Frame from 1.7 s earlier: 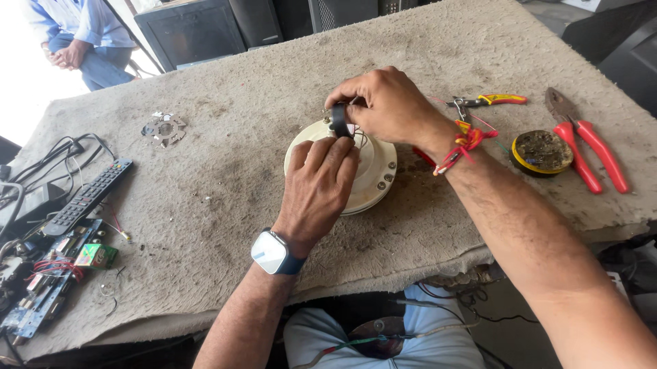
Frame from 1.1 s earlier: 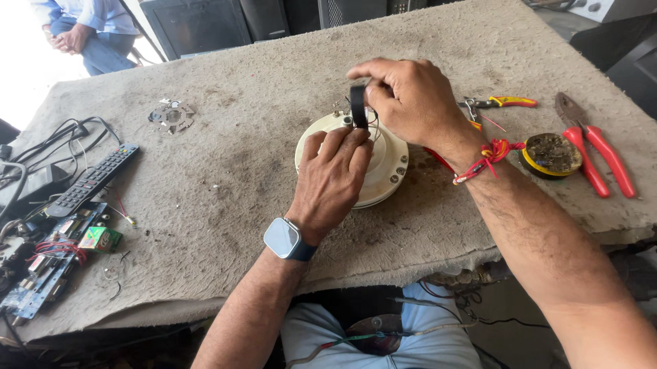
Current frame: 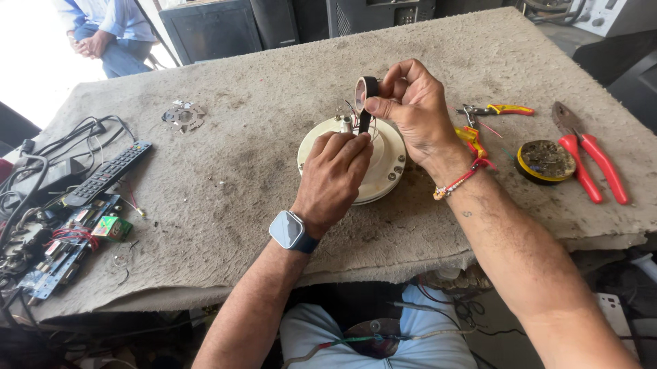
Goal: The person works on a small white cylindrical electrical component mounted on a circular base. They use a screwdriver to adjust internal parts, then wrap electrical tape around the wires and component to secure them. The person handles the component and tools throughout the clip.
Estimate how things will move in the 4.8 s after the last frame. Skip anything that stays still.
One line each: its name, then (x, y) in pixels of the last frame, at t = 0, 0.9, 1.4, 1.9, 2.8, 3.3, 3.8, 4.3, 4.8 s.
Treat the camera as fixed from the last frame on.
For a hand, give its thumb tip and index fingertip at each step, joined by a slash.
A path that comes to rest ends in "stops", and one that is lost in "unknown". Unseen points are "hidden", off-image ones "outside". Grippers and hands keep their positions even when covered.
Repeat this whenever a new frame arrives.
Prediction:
black electrical tape roll: (366, 92) (362, 85) (370, 85) (379, 86) (392, 87) stops
left hand: (362, 163)/(370, 144) (370, 120)/(357, 115) (368, 118)/(363, 116) (374, 137)/(369, 141) (367, 146)/(331, 89) (367, 180)/(359, 150) (366, 182)/(359, 160) (365, 190)/(366, 158) (358, 200)/(376, 134)
right hand: (368, 102)/(387, 81) (367, 101)/(377, 66) (355, 109)/(363, 97) (447, 22)/(467, 29) (371, 152)/(370, 133) (381, 132)/(386, 116) (378, 137)/(383, 122) (384, 155)/(375, 128) (387, 156)/(378, 122)

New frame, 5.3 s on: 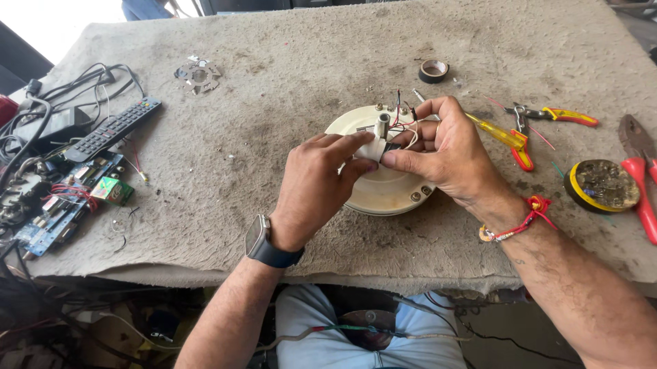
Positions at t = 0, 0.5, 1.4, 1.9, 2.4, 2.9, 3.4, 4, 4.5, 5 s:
round cream fan motor with white capacitor: (382, 161) (382, 161) (382, 161) (377, 158) (391, 133) (567, 38) hidden hidden outside outside
left hand: (371, 165)/(369, 135) (368, 173)/(376, 125) (313, 123)/(305, 107) (302, 126)/(301, 127) (288, 121)/(284, 128) (308, 137)/(302, 134) (308, 133)/(299, 138) (306, 139)/(297, 140) (307, 141)/(299, 142) (317, 144)/(308, 147)
right hand: (392, 157)/(414, 113) (399, 156)/(415, 111) (400, 100)/(400, 82) (383, 133)/(379, 115) (417, 97)/(424, 87) (581, 3)/outside unknown

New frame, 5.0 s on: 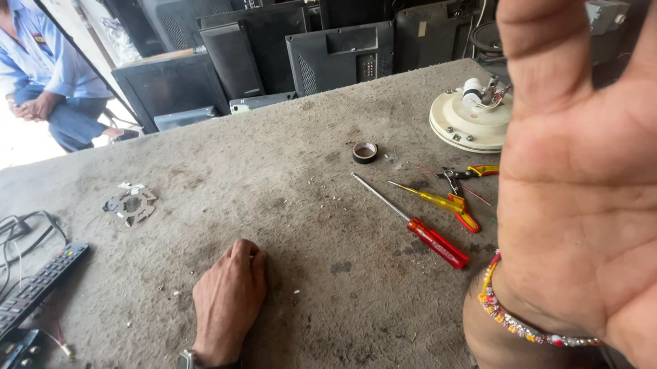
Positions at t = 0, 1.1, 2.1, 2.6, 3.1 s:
left hand: (264, 248)/(255, 252) (244, 265)/(235, 264) (246, 264)/(234, 256) (243, 276)/(224, 257) (249, 293)/(234, 272)
right hand: outside (415, 355)/(315, 62) (307, 312)/(236, 143) (343, 335)/(273, 135) outside/(352, 307)

